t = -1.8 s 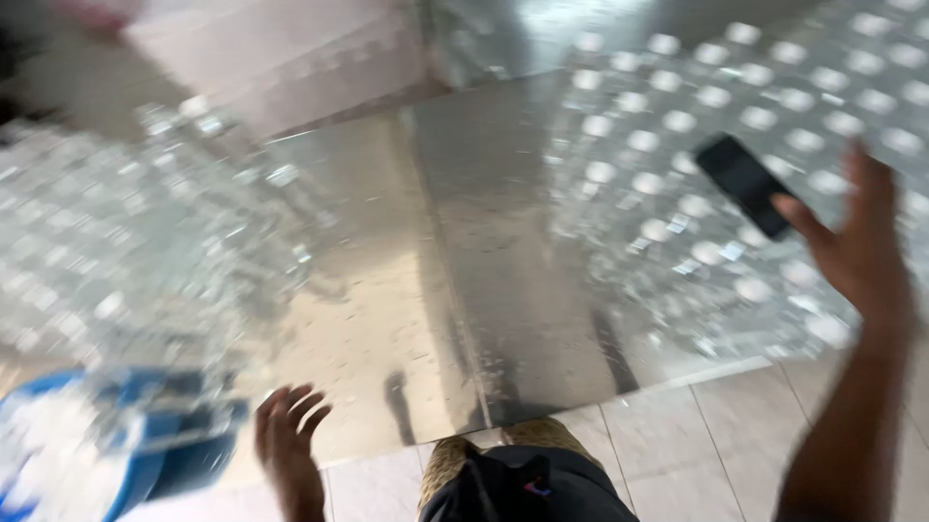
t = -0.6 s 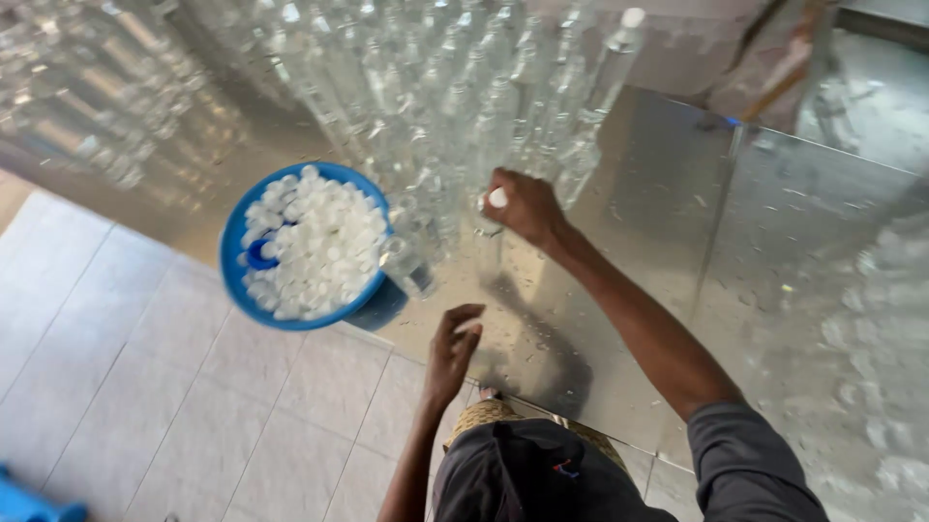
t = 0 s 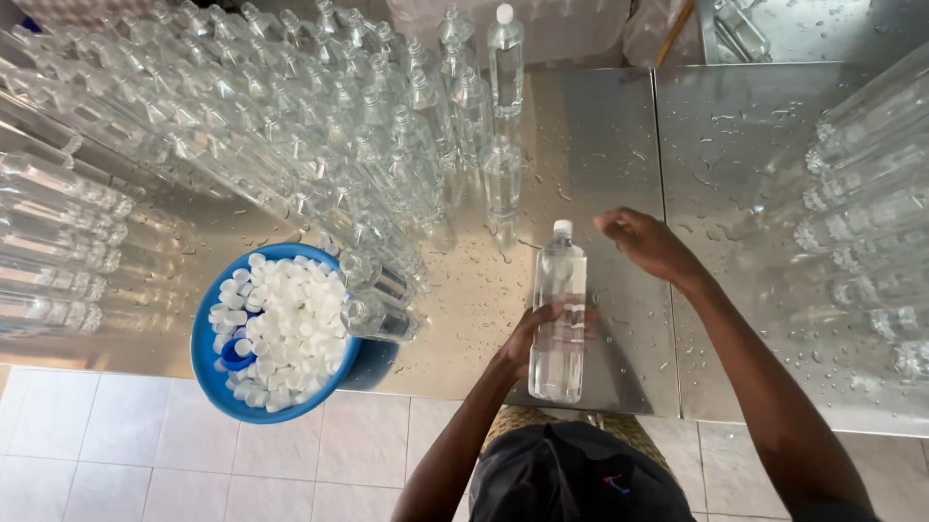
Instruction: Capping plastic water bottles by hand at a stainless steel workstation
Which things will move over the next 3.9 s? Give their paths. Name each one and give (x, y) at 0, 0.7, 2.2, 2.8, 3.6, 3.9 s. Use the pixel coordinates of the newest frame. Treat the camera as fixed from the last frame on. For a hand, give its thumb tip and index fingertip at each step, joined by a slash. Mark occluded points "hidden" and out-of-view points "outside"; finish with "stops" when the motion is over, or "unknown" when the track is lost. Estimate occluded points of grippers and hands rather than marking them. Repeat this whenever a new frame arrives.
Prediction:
clear plastic water bottle: (559, 316) (570, 320) (637, 356) (755, 210) (855, 97) hidden
left hand: (558, 306)/(583, 299) (567, 312)/(593, 306) (667, 382)/(644, 338) (734, 264)/(715, 190) (595, 342)/(571, 308) (557, 327)/(543, 297)
right hand: (603, 219)/(598, 214) (622, 256)/(610, 236) (706, 302)/(720, 331) (786, 178)/(781, 173) (892, 53)/(914, 47) (641, 73)/(635, 15)

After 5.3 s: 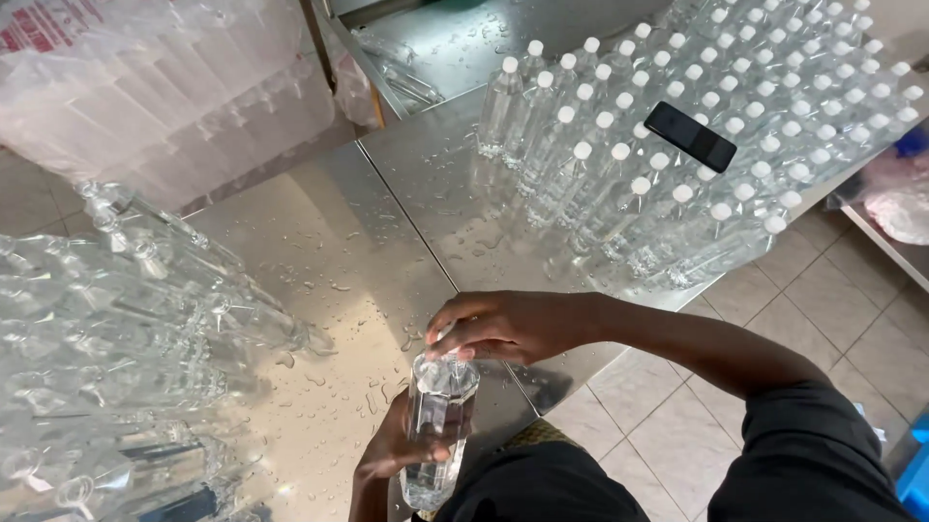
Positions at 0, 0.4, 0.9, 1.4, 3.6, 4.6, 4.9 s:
clear plastic water bottle: (438, 428) (470, 429) (496, 391) (488, 376) hidden hidden hidden
left hand: (443, 456)/(453, 380) (482, 463)/(490, 391) (520, 393)/(519, 372) (506, 369)/(500, 322) outside outside outside
right hand: (463, 359)/(430, 356) (497, 350)/(541, 347) (544, 308)/(544, 326) (524, 299)/(528, 313) (475, 403)/(466, 374) outside/(338, 493) (262, 458)/(272, 390)

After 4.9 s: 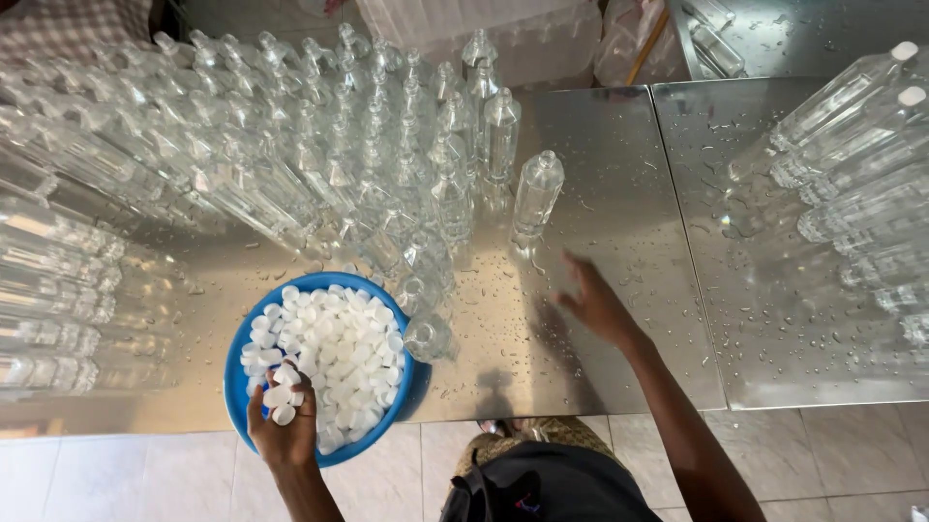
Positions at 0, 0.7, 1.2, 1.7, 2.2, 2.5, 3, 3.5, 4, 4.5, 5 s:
clear plastic water bottle: (536, 199) (518, 236) (502, 281) (502, 281) (502, 281) (502, 281) (491, 287) (468, 277) stops
handful of white bottle caps: (283, 394) (409, 368) (498, 335) (510, 356) (478, 380) (427, 386) (385, 380) (387, 353) (377, 372) (373, 379) (381, 390)
left hand: (258, 387)/(268, 372) (385, 357)/(395, 348) (481, 316)/(493, 311) (513, 343)/(512, 327) (479, 361)/(487, 341) (420, 369)/(431, 354) (381, 363)/(387, 348) (407, 350)/(397, 332) (375, 348)/(389, 336) (350, 346)/(379, 363) (361, 350)/(408, 345)
right hand: (553, 294)/(563, 250) (503, 260)/(523, 215) (559, 291)/(551, 261) (529, 350)/(521, 326) (524, 274)/(513, 257) (512, 261)/(503, 253) (518, 265)/(507, 261) (474, 285)/(470, 280) (425, 326)/(425, 318) (420, 324)/(416, 327) (390, 345)/(390, 320)

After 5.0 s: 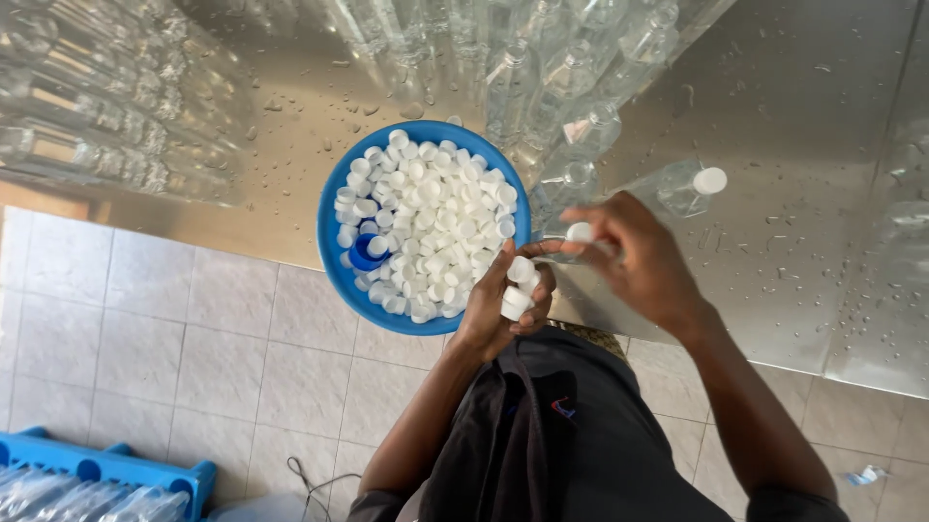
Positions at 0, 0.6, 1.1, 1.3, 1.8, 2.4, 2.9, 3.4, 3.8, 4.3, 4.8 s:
handful of white bottle caps: (518, 289) (517, 298) (484, 274) (499, 255) (542, 255) (494, 249) (494, 242) (540, 246) (581, 255) hidden hidden
white bottle cap: hidden (573, 213) (576, 172) stops
left hand: (504, 239)/(557, 247) (493, 235)/(564, 246) (490, 256)/(509, 226) (503, 238)/(520, 204) (500, 185)/(562, 178) (505, 243)/(511, 212) (502, 233)/(515, 193) (559, 219)/(568, 163) (598, 200)/(615, 167) (436, 176)/(446, 179) (425, 230)/(401, 209)
right hand: (562, 249)/(566, 219) (578, 211)/(569, 200) (575, 165)/(560, 167) (583, 164)/(573, 160) (541, 256)/(527, 233) (591, 143)/(582, 107) (594, 109)/(586, 106) (599, 105)/(593, 107) (611, 161)/(588, 154) (669, 202)/(642, 181) (650, 285)/(622, 263)

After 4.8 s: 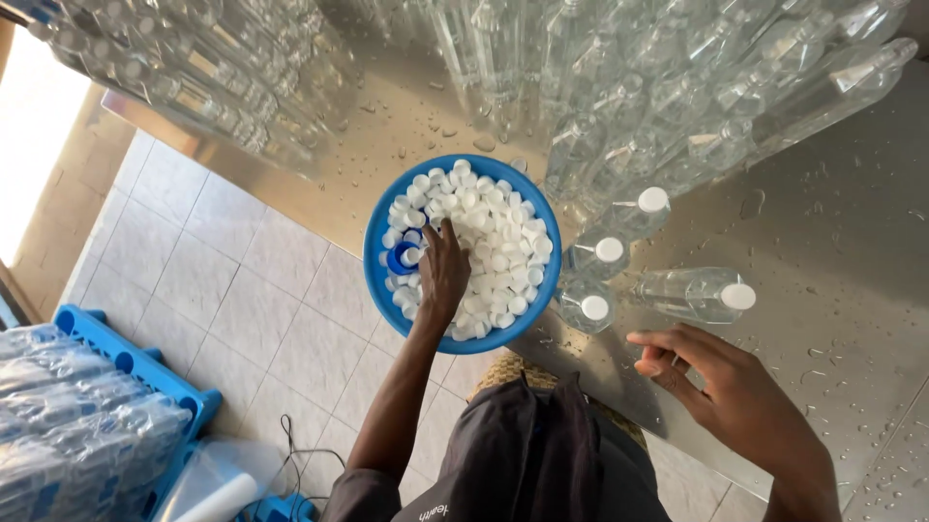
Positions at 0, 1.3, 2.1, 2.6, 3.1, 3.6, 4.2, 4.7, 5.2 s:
handful of white bottle caps: hidden (629, 294) (511, 277) (619, 257) (693, 257) (565, 247) (501, 262) hidden hidden
white bottle cap: hidden (708, 269) (872, 49) (894, 47) (911, 43) stops
white bottle cap: hidden hidden hidden hidden (728, 225) (767, 125) (743, 121) (751, 121) (751, 121)
white bottle cap: hidden hidden hidden hidden hidden hidden hidden (572, 246) (668, 142)
left hand: (464, 250)/(448, 225) (661, 261)/(665, 241) (497, 258)/(503, 253) (631, 226)/(631, 250) (721, 218)/(734, 209) (574, 252)/(561, 215) (496, 261)/(490, 235) (557, 242)/(553, 213) (555, 228)/(570, 208)
right hand: (649, 373)/(630, 342) (706, 279)/(692, 251) (889, 33)/(867, 37) (915, 30)/(891, 41) (723, 250)/(716, 195) (771, 126)/(753, 104) (752, 118)/(735, 109) (716, 160)/(717, 119) (652, 158)/(663, 115)

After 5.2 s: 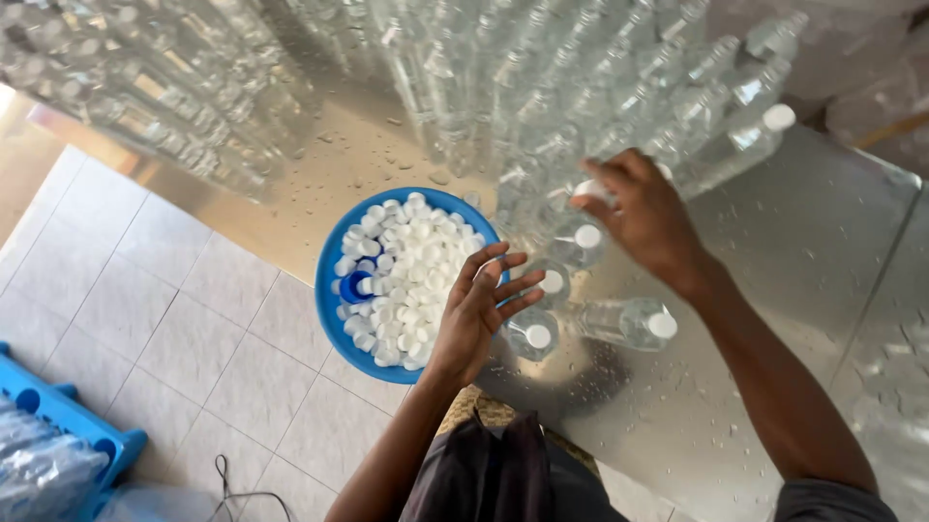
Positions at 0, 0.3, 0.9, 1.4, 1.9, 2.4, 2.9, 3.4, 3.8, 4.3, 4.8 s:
handful of white bottle caps: hidden hidden hidden hidden hidden (409, 267) (413, 322) (417, 309) (429, 294) (458, 285) (494, 253)
left hand: (489, 265)/(505, 246) (384, 285)/(391, 275) (452, 252)/(427, 232) (458, 256)/(441, 239) (456, 255)/(443, 241) (396, 236)/(414, 235) (411, 283)/(420, 294) (402, 274)/(417, 278) (413, 260)/(429, 263) (444, 246)/(459, 250) (478, 213)/(496, 215)
right hand: (576, 203)/(585, 166) (565, 185)/(571, 173) (575, 179)/(582, 188) (590, 194)/(599, 165) (610, 295)/(611, 266) (526, 365)/(523, 341) (407, 288)/(412, 274) (660, 143)/(664, 128) (683, 114)/(676, 118) (675, 124)/(659, 124) (511, 301)/(510, 265)

